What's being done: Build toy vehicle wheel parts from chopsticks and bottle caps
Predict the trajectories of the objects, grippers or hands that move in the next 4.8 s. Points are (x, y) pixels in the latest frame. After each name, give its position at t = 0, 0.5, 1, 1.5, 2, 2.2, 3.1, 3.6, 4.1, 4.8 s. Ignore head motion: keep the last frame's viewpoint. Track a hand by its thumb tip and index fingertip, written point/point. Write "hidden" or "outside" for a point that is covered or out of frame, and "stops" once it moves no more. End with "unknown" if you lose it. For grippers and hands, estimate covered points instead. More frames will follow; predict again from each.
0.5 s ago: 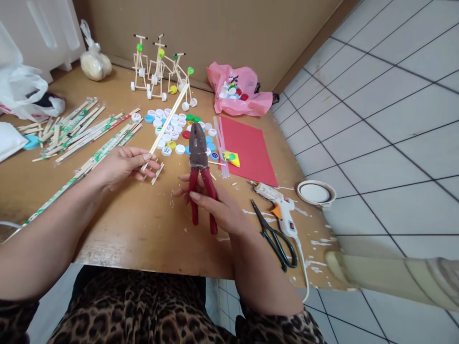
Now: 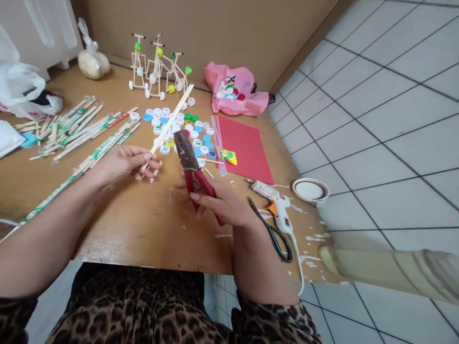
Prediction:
red-handled pliers: (194, 174) (198, 177) (181, 204) (187, 188) (188, 176) (189, 172) (181, 170) (177, 169) (176, 171) (174, 174)
pair of long wooden chopsticks: (168, 127) (167, 120) (163, 121) (165, 123) (169, 125) (169, 124) (172, 130) (175, 136) (176, 140) (175, 147)
left hand: (158, 157)/(157, 160) (156, 153)/(156, 157) (156, 154)/(154, 157) (157, 154)/(155, 159) (157, 156)/(158, 160) (157, 156)/(158, 160) (158, 159)/(158, 162) (160, 162)/(159, 168) (163, 167)/(160, 171) (162, 171)/(158, 173)
right hand: (185, 194)/(177, 189) (199, 200)/(188, 184) (182, 221)/(167, 203) (188, 224)/(170, 180) unknown

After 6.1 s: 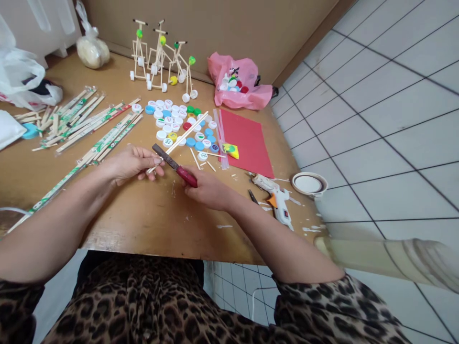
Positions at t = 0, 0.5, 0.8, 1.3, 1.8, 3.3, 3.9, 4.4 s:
red-handled pliers: (176, 167) (177, 170) (178, 172) (176, 168) (199, 183) hidden hidden hidden
pair of long wooden chopsticks: (179, 140) (182, 141) (182, 140) (180, 139) (180, 138) (204, 156) (204, 163) (205, 166)
left hand: (166, 165)/(163, 168) (167, 167)/(164, 169) (167, 166)/(164, 169) (165, 164)/(162, 167) (166, 163)/(163, 164) (181, 183)/(173, 184) (193, 191)/(184, 197) (199, 193)/(185, 198)
right hand: (188, 189)/(173, 178) (190, 190)/(179, 185) (191, 191)/(176, 183) (190, 189)/(175, 180) (214, 200)/(195, 192) (175, 150)/(178, 167) (189, 157)/(186, 174) (193, 160)/(187, 177)

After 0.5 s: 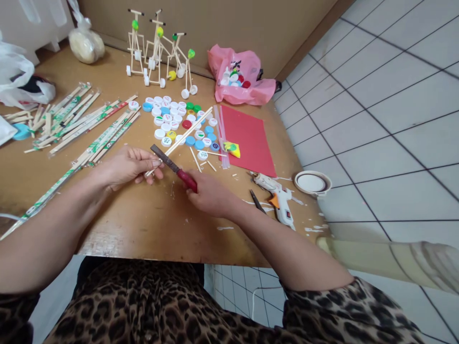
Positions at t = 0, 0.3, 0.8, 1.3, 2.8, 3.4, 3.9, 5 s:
red-handled pliers: (176, 170) (177, 172) (174, 168) (198, 183) hidden hidden hidden hidden
pair of long wooden chopsticks: (181, 140) (181, 140) (179, 139) (178, 137) (203, 157) (203, 165) (204, 168) (195, 170)
left hand: (165, 168)/(162, 170) (165, 167)/(162, 170) (163, 165)/(160, 168) (164, 164)/(160, 165) (180, 186)/(172, 187) (192, 196)/(182, 201) (198, 198)/(183, 202) (165, 170)/(157, 180)
right hand: (189, 191)/(178, 186) (191, 192)/(175, 184) (190, 190)/(174, 181) (215, 201)/(195, 193) (173, 151)/(176, 168) (187, 160)/(185, 176) (191, 162)/(186, 180) (168, 167)/(170, 168)

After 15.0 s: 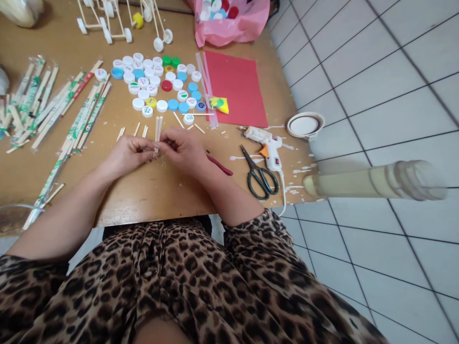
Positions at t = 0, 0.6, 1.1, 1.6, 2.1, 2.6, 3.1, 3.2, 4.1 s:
red-handled pliers: (215, 162) (215, 162) (215, 162) (215, 162) (215, 162) (191, 156) (211, 138) (206, 139) (190, 145)
pair of long wooden chopsticks: (158, 135) (163, 134) (163, 138) (164, 135) (157, 124) (155, 124) (153, 119) stops
left hand: (163, 155)/(157, 157) (168, 155)/(161, 157) (167, 154)/(163, 158) (165, 155)/(162, 158) (159, 140)/(156, 144) (156, 139)/(153, 142) (154, 137)/(152, 140) stops
right hand: (149, 142)/(161, 150) (147, 134)/(164, 141) (147, 132)/(165, 141) (150, 129)/(167, 138) (184, 136)/(188, 138) (204, 173)/(195, 152) (206, 163)/(196, 151) (204, 164)/(190, 147) (206, 176)/(180, 147)

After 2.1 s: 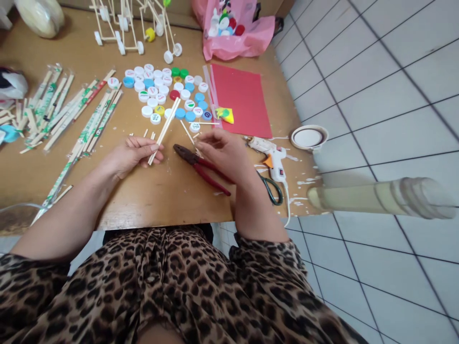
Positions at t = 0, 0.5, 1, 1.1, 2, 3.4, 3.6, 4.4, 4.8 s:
red-handled pliers: (199, 165) (196, 163) (217, 147) (212, 148) (196, 153) (178, 158) stops
pair of long wooden chopsticks: (164, 131) (162, 131) (161, 126) (159, 127) (159, 126) (165, 137) (167, 140) stops
left hand: (166, 147)/(162, 150) (162, 145)/(160, 148) (161, 143)/(158, 146) (162, 142)/(158, 146) (164, 144)/(157, 145) (164, 154)/(158, 159) (165, 156)/(158, 160) (169, 158)/(160, 161) (168, 157)/(161, 163)
right hand: (190, 144)/(193, 146) (208, 181)/(199, 159) (211, 172)/(200, 158) (209, 172)/(195, 154) (210, 184)/(185, 154) (192, 180)/(174, 157) (193, 181)/(175, 160) (189, 177)/(181, 167) (192, 181)/(178, 165)

